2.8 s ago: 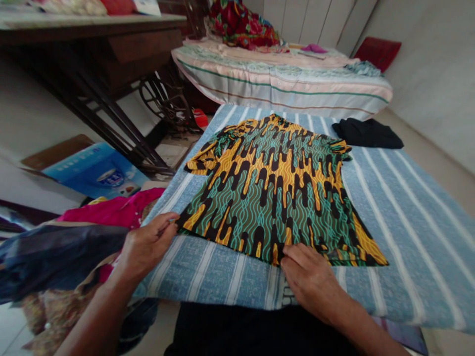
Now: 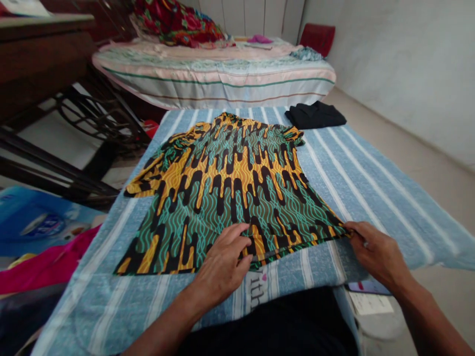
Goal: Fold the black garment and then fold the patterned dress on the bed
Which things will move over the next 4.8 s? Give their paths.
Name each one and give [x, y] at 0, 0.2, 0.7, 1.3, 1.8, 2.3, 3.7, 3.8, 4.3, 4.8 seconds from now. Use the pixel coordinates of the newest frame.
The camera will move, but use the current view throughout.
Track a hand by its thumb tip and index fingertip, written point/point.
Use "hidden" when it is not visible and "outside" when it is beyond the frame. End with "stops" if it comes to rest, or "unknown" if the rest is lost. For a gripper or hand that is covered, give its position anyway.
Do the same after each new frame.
green, yellow and black patterned dress: [230, 174] [231, 174] [230, 175] [230, 175] [230, 175] [230, 175] [223, 181] [223, 181] [223, 182] [222, 187]
left hand: [245, 255]/[250, 251] [240, 255]/[246, 253] [240, 255]/[243, 267] [238, 267]/[247, 265] [236, 262]/[241, 266] [238, 265]/[242, 274] [229, 283]/[242, 278] [229, 284]/[241, 278] [228, 288]/[243, 282] [227, 297]/[235, 298]
right hand: [354, 234]/[342, 228] [355, 235]/[344, 228] [359, 236]/[348, 230] [362, 239]/[350, 232] [360, 239]/[349, 232] [361, 239]/[350, 233] [354, 247]/[340, 243] [354, 248]/[339, 244] [319, 244]/[317, 230] [241, 293]/[238, 296]

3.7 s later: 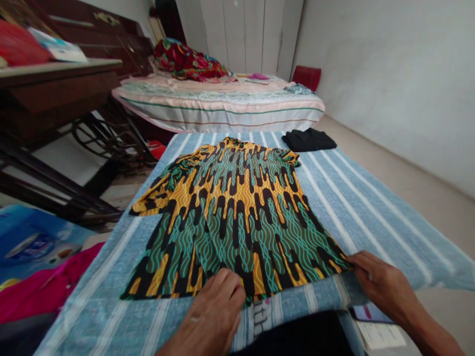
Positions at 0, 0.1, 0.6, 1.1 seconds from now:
left hand: [233, 308]/[246, 302] [233, 309]/[245, 302] [232, 313]/[247, 306] [232, 323]/[240, 323]
right hand: [358, 267]/[344, 263] [357, 268]/[343, 264] [322, 264]/[319, 249] [246, 317]/[242, 322]

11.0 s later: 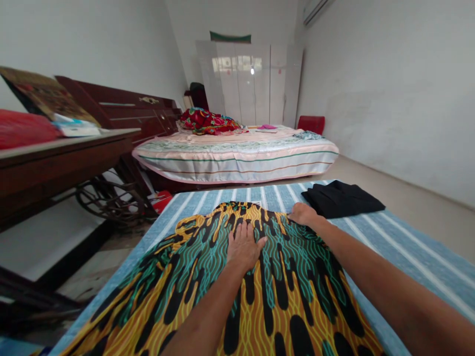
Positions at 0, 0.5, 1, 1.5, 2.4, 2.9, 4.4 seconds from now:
green, yellow and black patterned dress: [241, 311] [242, 314] [239, 312] [239, 315] [239, 320] [241, 322] [238, 325]
right hand: [289, 216]/[293, 215] [292, 208]/[296, 210] [263, 206]/[268, 208] unknown

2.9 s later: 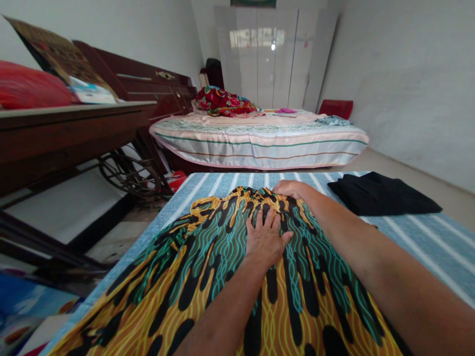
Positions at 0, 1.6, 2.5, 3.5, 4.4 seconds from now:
green, yellow and black patterned dress: [256, 311] [253, 313] [250, 303] [243, 304] [256, 310]
left hand: [292, 231]/[280, 215] [292, 232]/[278, 216] [291, 231]/[278, 214] [285, 222]/[273, 208] [321, 243]/[306, 225]
right hand: [270, 197]/[270, 198] [277, 184]/[274, 183] [323, 203]/[326, 203] [365, 213]/[361, 212] [376, 225]/[368, 224]

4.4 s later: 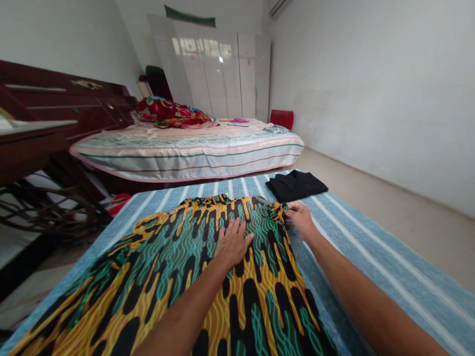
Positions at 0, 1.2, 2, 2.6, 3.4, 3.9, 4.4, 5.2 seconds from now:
green, yellow and black patterned dress: [200, 302] [204, 319] [207, 329] outside [190, 316] [203, 321] [207, 319] [205, 314]
left hand: [252, 235]/[244, 224] [247, 232]/[240, 221] [234, 256]/[224, 243] [66, 345]/[78, 322] outside/[10, 283] [16, 251]/[19, 246] [7, 247]/[6, 243] [134, 238]/[134, 236]
right hand: [285, 212]/[282, 213] [276, 258]/[272, 242] [270, 282]/[268, 264] [179, 335]/[184, 309] [177, 270]/[196, 245] unknown

